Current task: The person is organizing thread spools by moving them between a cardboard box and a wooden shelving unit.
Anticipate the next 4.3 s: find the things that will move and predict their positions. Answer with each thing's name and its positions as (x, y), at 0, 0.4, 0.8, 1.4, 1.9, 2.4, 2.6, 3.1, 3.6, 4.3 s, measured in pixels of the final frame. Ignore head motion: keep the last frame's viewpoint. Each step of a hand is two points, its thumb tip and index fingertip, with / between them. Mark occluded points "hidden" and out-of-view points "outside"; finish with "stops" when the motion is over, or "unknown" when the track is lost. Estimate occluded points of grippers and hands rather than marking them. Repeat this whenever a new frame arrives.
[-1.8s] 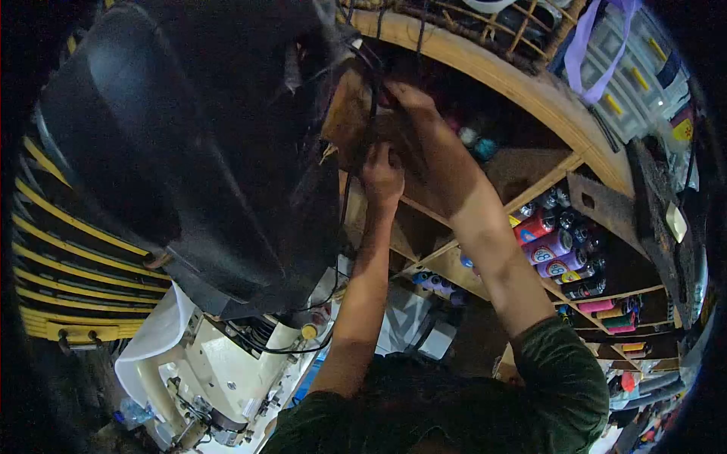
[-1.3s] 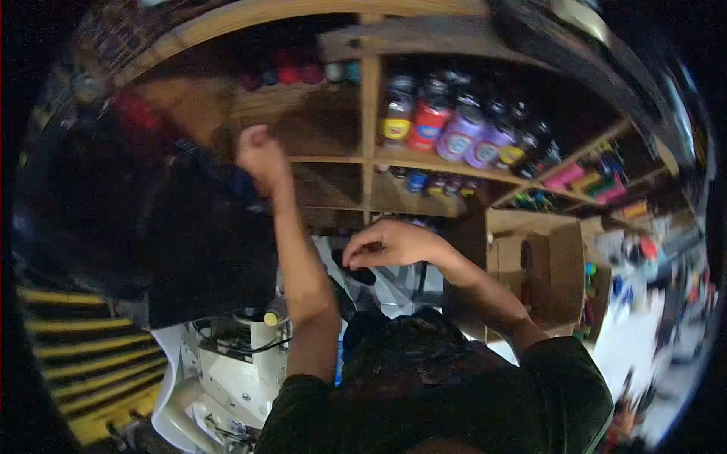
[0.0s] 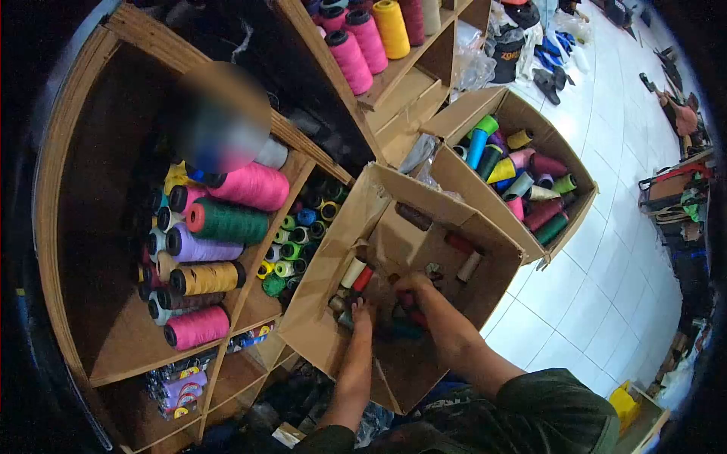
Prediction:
maroon thread spool: hidden (349, 299) (328, 330) (227, 438) (160, 426) (158, 410) stops
maroon thread spool: (403, 295) (396, 279) (357, 354) outside outside outside outside outside (149, 405) hidden
left hand: (369, 311)/(371, 300) (379, 306)/(376, 290) (320, 351)/(311, 324) outside/(219, 439) (162, 428)/(163, 431) (164, 410)/(165, 419) (164, 413)/(163, 420) outside (148, 392)/(148, 388) (169, 432)/(166, 428)
right hand: (391, 286)/(399, 277) (392, 275)/(391, 258) (350, 326)/(336, 299) (222, 453)/(199, 437) outside/(202, 449) outside/(217, 444) outside/(220, 445) outside/(181, 453) (225, 443)/(210, 428) (399, 307)/(403, 301)

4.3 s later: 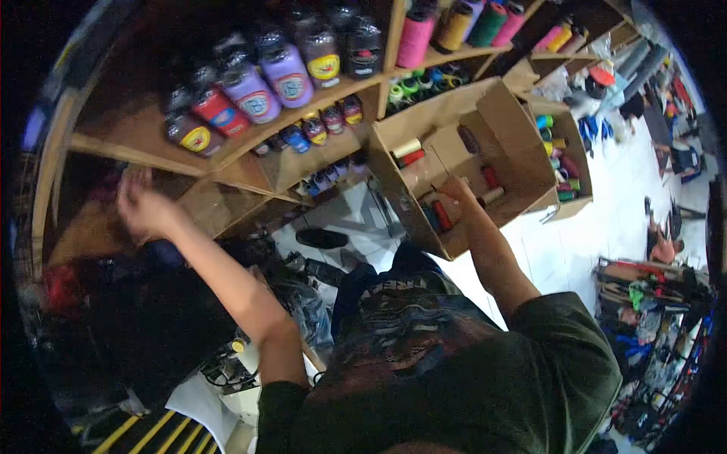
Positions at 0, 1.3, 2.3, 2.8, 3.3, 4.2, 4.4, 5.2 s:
teal thread spool: (431, 217) hidden (225, 212) (142, 146) (147, 129) (136, 141) stops
red thread spool: (442, 215) (436, 218) (345, 257) (298, 265) (306, 259) (122, 275) (99, 263) (127, 153)
left hand: (133, 182)/(131, 175) (430, 186)/(436, 184) (206, 245)/(169, 229) (133, 152)/(97, 163) (143, 127)/(126, 133) (159, 262)/(136, 243) (139, 239)/(115, 232) (139, 152)/(130, 154)
right hand: (439, 191)/(441, 190) (425, 206)/(424, 196) (324, 235)/(303, 200) (285, 245)/(277, 217) (295, 240)/(288, 216) (122, 246)/(86, 217) (108, 278)/(71, 227) (413, 154)/(406, 157)

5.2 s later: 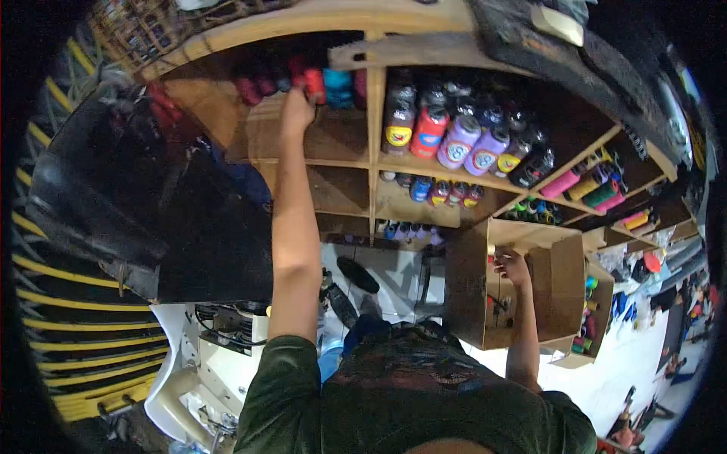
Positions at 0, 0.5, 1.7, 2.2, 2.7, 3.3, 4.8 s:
red thread spool: (315, 85) hidden hidden hidden hidden hidden (276, 103)
red thread spool: (528, 306) (528, 306) (528, 298) (527, 279) (523, 278) (528, 288) (318, 252)
white thread spool: (523, 320) (523, 320) hidden (533, 283) (527, 280) (527, 295) (331, 226)
dark brown thread spool: (528, 268) (528, 268) (528, 268) (528, 268) (528, 268) (517, 268) (280, 93)
left hand: (320, 94)/(309, 88) (396, 210)/(402, 212) (524, 295)/(527, 296) (531, 278)/(529, 266) (526, 282)/(518, 272) (531, 301)/(519, 281) (341, 228)/(308, 214)
right hand: (504, 255)/(497, 255) (480, 301)/(481, 303) (518, 300)/(517, 304) (530, 278)/(525, 278) (549, 250)/(534, 252) (513, 271)/(522, 267) (267, 82)/(288, 71)

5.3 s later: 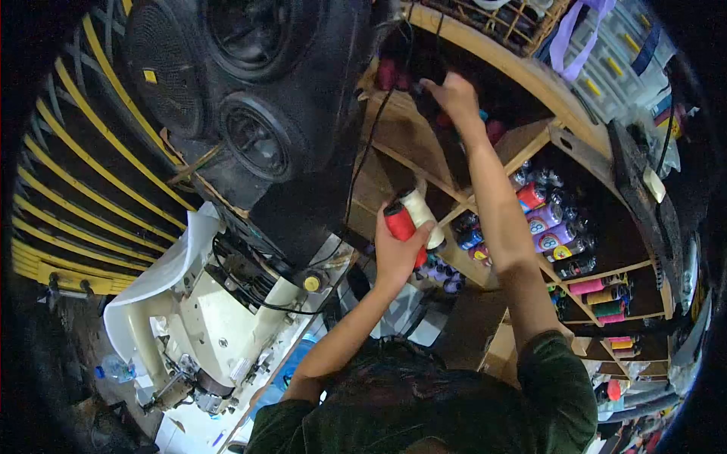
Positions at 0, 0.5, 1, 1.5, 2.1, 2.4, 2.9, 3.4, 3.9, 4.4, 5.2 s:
red thread spool: (404, 233) (396, 221) (392, 225) (398, 220) (400, 76) stops
white thread spool: (421, 218) (418, 129) (413, 91) stops
red thread spool with black end: (483, 321) (483, 321) (483, 321) (483, 321) (483, 321) (483, 321) (483, 321) (483, 321) (483, 321) (482, 325) (506, 338)
cream thread spool: (488, 314) (488, 314) (488, 314) (488, 314) (488, 314) (488, 314) (488, 314) (488, 314) (488, 314) (488, 319) (509, 337)
left hand: (430, 225)/(401, 202) (425, 217)/(390, 189) (417, 229)/(392, 201) (424, 226)/(391, 196) (440, 237)/(390, 197) (424, 235)/(376, 197) (433, 253)/(432, 232) (533, 337)/(536, 336) (522, 341)/(521, 337) (521, 341)/(520, 335) (513, 345)/(505, 325)
right hand: (420, 83)/(443, 82) (424, 115)/(434, 96) (414, 77)/(429, 61) (400, 146)/(402, 136) (407, 64)/(417, 62) (398, 68)/(407, 68) (432, 136)/(434, 125) (535, 358)/(534, 354) (490, 325)/(496, 313) (479, 334)/(492, 322) (467, 317)/(472, 317)

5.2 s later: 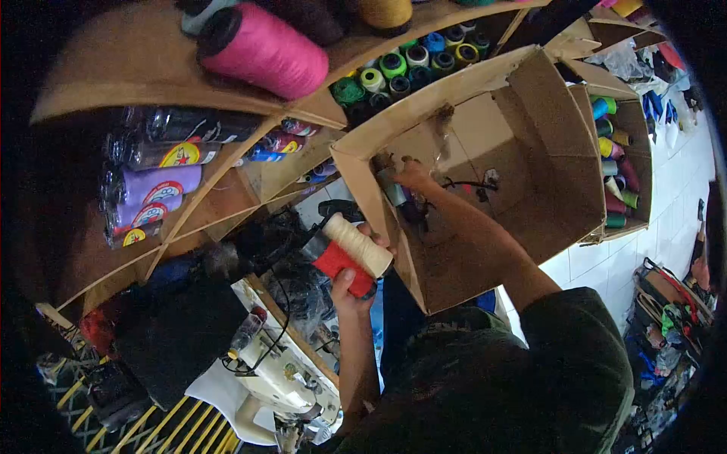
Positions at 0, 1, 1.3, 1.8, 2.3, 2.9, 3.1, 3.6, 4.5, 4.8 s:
red thread spool with black end: (341, 267) (253, 321) (241, 365) (187, 374) (200, 353) (198, 345) (193, 352) (198, 344) (179, 379) (169, 383)
cream thread spool: (358, 244) (273, 300) (260, 350) (187, 358) (203, 335) (203, 322) (199, 329) (205, 319) (183, 352) (168, 355)
pale blue thread spool: (393, 190) (426, 261) (308, 342) (175, 368) (100, 280) (101, 244) (101, 236) (101, 256) (110, 388) (110, 388)
tan thread spool: (385, 166) (384, 218) (253, 283) (180, 338) (122, 269) (136, 231) (140, 224) (140, 234) (154, 333) (145, 344)
left hand: (350, 275)/(345, 225) (276, 317)/(276, 256) (269, 362)/(267, 303) (200, 371)/(185, 324) (216, 348)/(209, 311) (213, 335)/(211, 311) (208, 343)/(205, 314) (210, 341)/(203, 295) (196, 378)/(169, 329) (179, 379)/(153, 336)
right hand: (387, 176)/(404, 159) (413, 252)/(405, 229) (306, 344)/(296, 292) (184, 345)/(181, 318) (126, 265)/(112, 252) (134, 227)/(136, 215) (139, 221)/(139, 209) (140, 231)/(142, 222) (145, 325)/(138, 299) (146, 343)/(132, 311)

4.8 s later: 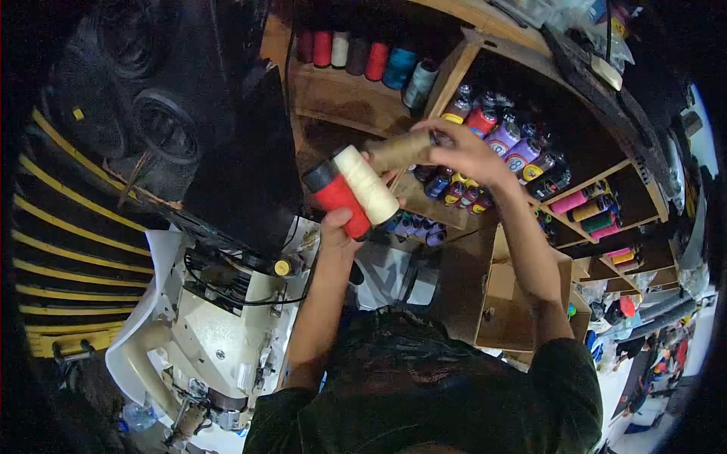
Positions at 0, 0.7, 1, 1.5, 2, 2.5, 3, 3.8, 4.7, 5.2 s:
red thread spool with black end: (337, 200) (367, 203) (373, 203) (369, 198) (365, 192) (369, 182) (374, 123) (419, 109) (422, 119) hidden
cream thread spool: (366, 185) (386, 190) (391, 192) (391, 189) (394, 184) (394, 78) (395, 84) (402, 78) hidden hidden
tan thread spool: (400, 151) (398, 102) (409, 107) (414, 102) (418, 97) (418, 97) (418, 97) (418, 97) hidden hidden
left hand: (348, 215)/(363, 154) (388, 218)/(374, 165) (395, 219)/(383, 169) (387, 210)/(383, 171) (382, 197)/(382, 171) (377, 188)/(371, 172) (380, 132)/(357, 107) (420, 127)/(403, 103) (408, 146)/(398, 138) (519, 263)/(518, 258)
right hand: (425, 159)/(414, 127) (405, 102)/(404, 71) (408, 80)/(408, 79) (392, 107)/(393, 97) (381, 164)/(384, 146) (404, 56)/(406, 52) (387, 57)/(395, 41) (481, 130)/(482, 116) (539, 251)/(536, 242) (460, 286)/(463, 284)

